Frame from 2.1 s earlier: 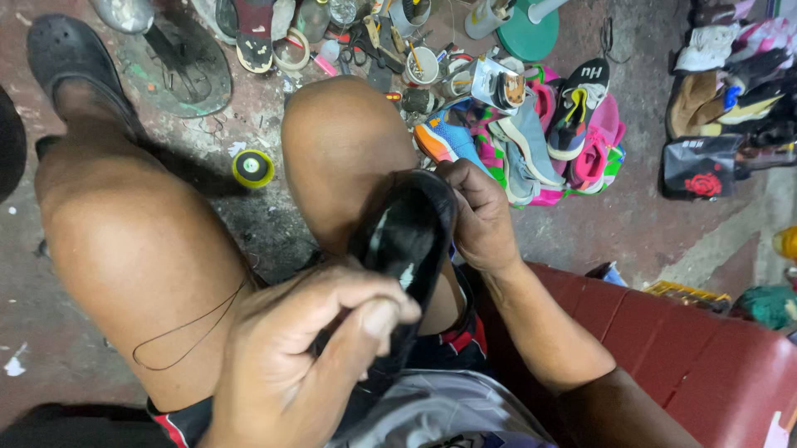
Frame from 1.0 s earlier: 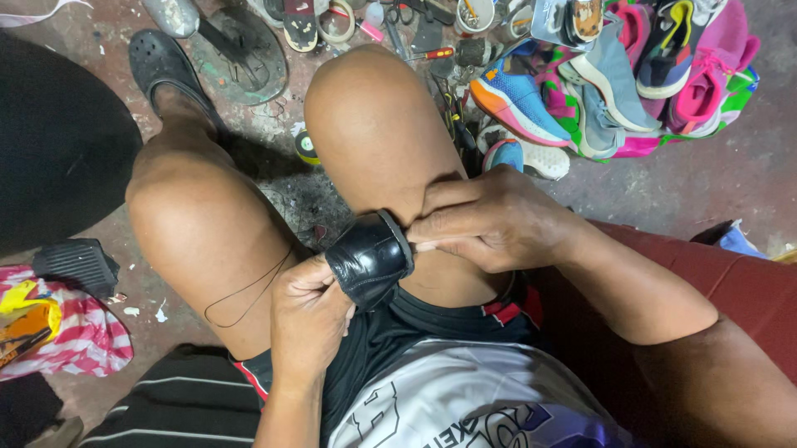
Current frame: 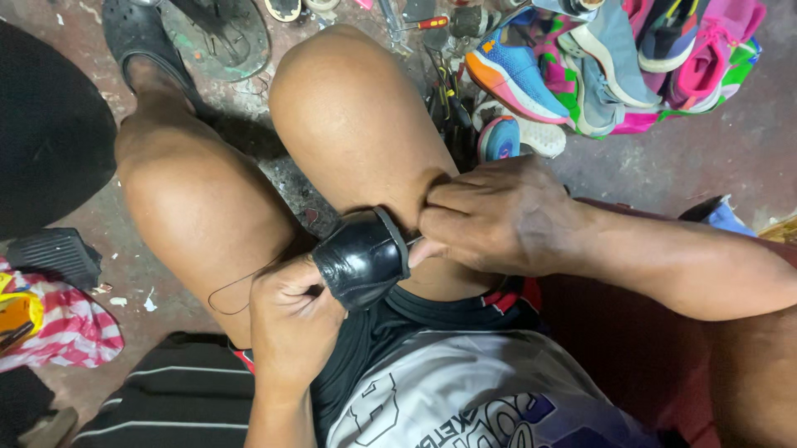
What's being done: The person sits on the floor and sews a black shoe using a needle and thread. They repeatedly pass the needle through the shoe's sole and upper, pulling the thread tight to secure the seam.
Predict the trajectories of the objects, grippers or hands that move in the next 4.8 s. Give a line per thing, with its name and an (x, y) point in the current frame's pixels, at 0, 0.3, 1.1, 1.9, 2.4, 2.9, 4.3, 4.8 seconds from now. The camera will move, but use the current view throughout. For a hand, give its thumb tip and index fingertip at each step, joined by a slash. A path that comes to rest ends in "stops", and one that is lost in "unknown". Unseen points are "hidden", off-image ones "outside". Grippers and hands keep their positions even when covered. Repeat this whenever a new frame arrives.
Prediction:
black leather dress shoe: (361, 259) (348, 258) (327, 267) (327, 267) (327, 267) (327, 267) (391, 260) (370, 274)
sewing awl needle: (417, 240) (435, 218) (394, 233) (476, 242) (476, 198) (477, 172) (495, 228) (477, 230)
black sewing thread: (243, 289) (413, 235) (387, 237) (392, 268) (391, 211) (401, 197) (455, 189) (460, 179)
left hand: (359, 269)/(361, 269) (337, 272)/(344, 274) (368, 252)/(357, 258) (356, 290)/(320, 219) (394, 293)/(295, 217) (396, 284)/(277, 191) (290, 293)/(281, 295) (360, 285)/(345, 307)
right hand: (424, 267)/(459, 228) (435, 235)/(481, 201) (399, 289)/(416, 236) (424, 275)/(424, 265) (506, 70)/(518, 65) (523, 172)/(509, 139) (452, 280)/(443, 189) (441, 279)/(422, 190)

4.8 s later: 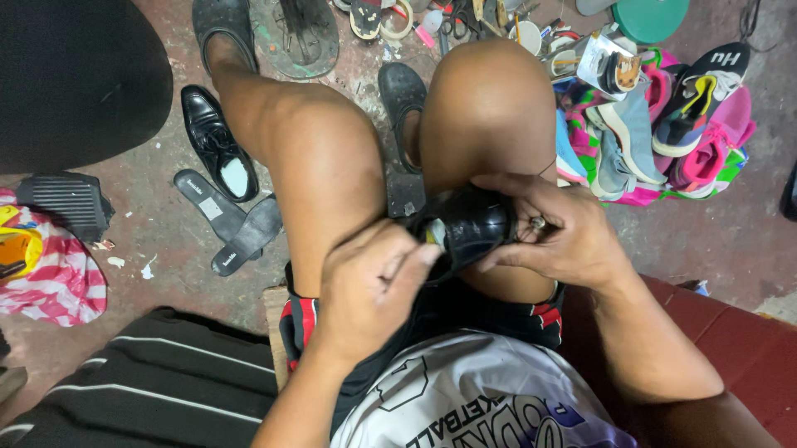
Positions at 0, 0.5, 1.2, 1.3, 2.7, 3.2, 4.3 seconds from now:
black leather dress shoe: (458, 231) (436, 228) (431, 213) (433, 214) (424, 219) (441, 206) (381, 260)
sewing awl needle: (536, 224) (497, 218) (485, 207) (484, 212) (534, 197) hidden (459, 227)
black sewing thread: (545, 167) (529, 163) (516, 157) (520, 162) (356, 204) (354, 206) (464, 175)
left hand: (425, 251)/(404, 271) (394, 261)/(377, 249) (374, 246)/(355, 209) (381, 239)/(365, 223) (404, 251)/(391, 232) (411, 260)/(406, 240) (302, 295)/(316, 233)
right hand: (489, 266)/(491, 179) (454, 262)/(448, 178) (436, 254)/(428, 160) (438, 258)/(430, 160) (535, 156)/(525, 191) (481, 171)/(492, 201) (498, 252)/(472, 231)

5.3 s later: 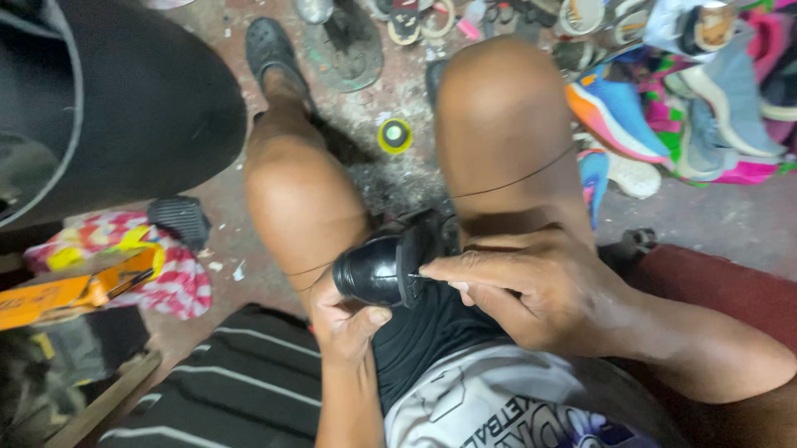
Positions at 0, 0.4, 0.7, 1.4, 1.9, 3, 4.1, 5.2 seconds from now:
black leather dress shoe: (384, 264) (415, 257) (417, 256) (422, 253) (423, 257) (420, 260) (422, 251) (545, 258)
sewing awl needle: (423, 276) (462, 255) (462, 257) (466, 263) hidden hidden hidden hidden
left hand: (386, 315)/(383, 271) (441, 293)/(428, 263) (441, 293)/(428, 261) (440, 295)/(431, 275) (443, 303)/(433, 274) (442, 306)/(430, 272) (448, 291)/(431, 260) (324, 272)/(305, 241)
right hand: (471, 288)/(432, 267) (504, 259)/(469, 245) (510, 262)/(470, 248) (518, 277)/(474, 258) (499, 273)/(466, 260) (470, 278)/(467, 264) (466, 263)/(475, 254) (668, 184)/(649, 185)

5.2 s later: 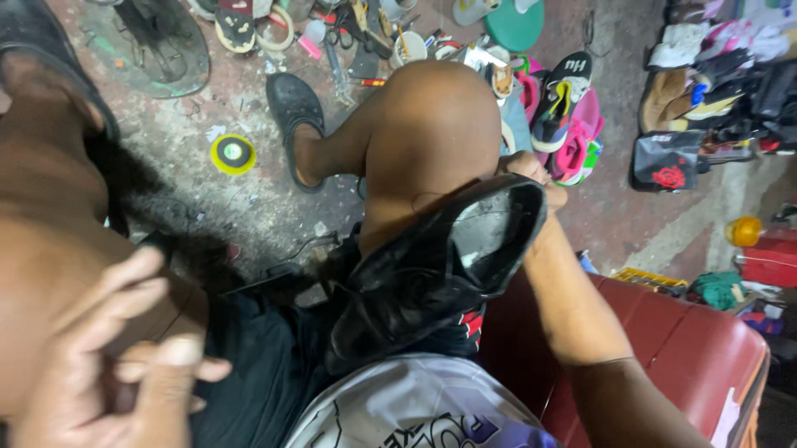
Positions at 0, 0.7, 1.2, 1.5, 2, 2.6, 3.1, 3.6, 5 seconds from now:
black leather dress shoe: (430, 274) (461, 262) (438, 262) (415, 259) (389, 272) (350, 293) (336, 292) (351, 301) (344, 294)
sewing awl needle: hidden hidden hidden hidden (435, 264) (410, 290) hidden hidden (423, 264)
black sewing thread: (426, 199) (426, 199) (426, 199) (407, 211) (404, 209) (370, 208) (360, 203) (366, 214) (366, 211)
left hand: (181, 337)/(144, 299) (277, 307)/(269, 282) (427, 332)/(435, 287) (442, 271)/(428, 266) (321, 313)/(333, 303) (336, 316)/(341, 315) (334, 305)/(334, 301) (340, 322)/(339, 317) (242, 354)/(246, 328)
right hand: (518, 202)/(504, 202) (489, 180)/(476, 186) (491, 197)/(479, 201) (491, 240)/(485, 240) (446, 268)/(437, 267) (423, 285)/(412, 282) (422, 290)/(392, 277) (413, 312)/(409, 295) (431, 282)/(457, 256)

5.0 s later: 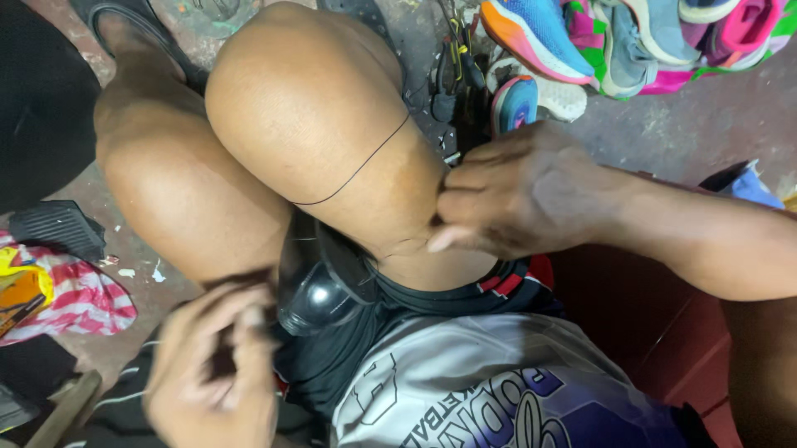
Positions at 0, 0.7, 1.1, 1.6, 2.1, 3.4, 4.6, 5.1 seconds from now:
black leather dress shoe: (319, 280) (319, 280) (319, 280) (319, 280) (319, 280) (361, 256) (354, 249) (352, 250)
sewing awl needle: (433, 224) (404, 307) (455, 267) (397, 256) hidden (445, 248) (431, 240) (437, 247)
black sewing thread: (359, 168) (357, 168) (386, 139) (408, 310) (413, 208) (330, 233) (215, 323) (256, 292)
left hand: (252, 309)/(252, 288) (345, 293)/(333, 294) (310, 313)/(295, 270) (413, 308)/(336, 231) (410, 311)/(310, 234) (269, 331)/(281, 334) (312, 306)/(291, 295) (351, 273)/(352, 289)
right hand: (440, 244)/(478, 213) (406, 334)/(404, 276) (427, 295)/(431, 285) (432, 231)/(427, 218) unknown

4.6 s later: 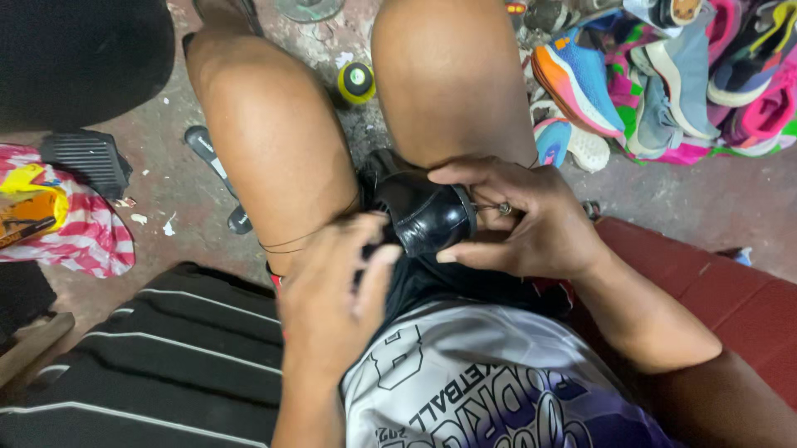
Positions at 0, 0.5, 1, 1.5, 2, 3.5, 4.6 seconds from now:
black leather dress shoe: (418, 209) (406, 217) (401, 210) (402, 212) (399, 244) (356, 216) (358, 217)
sewing awl needle: (498, 208) (499, 218) (453, 200) (486, 204) hidden (387, 261) (407, 251)
black sewing thread: (293, 243) (329, 226) (332, 226) (352, 210) (348, 216) (542, 144) (542, 144)
left hand: (373, 252)/(356, 238) (405, 236)/(403, 251) (391, 229)/(387, 246) (398, 237)/(405, 229) (400, 269)/(397, 274) (287, 287)/(305, 238) (355, 291)/(358, 256)
right hand: (450, 255)/(439, 174) (483, 269)/(473, 140) (436, 254)/(446, 174) (491, 208)/(499, 202) (473, 204)/(492, 224) (432, 264)/(397, 247) (459, 262)/(419, 240)

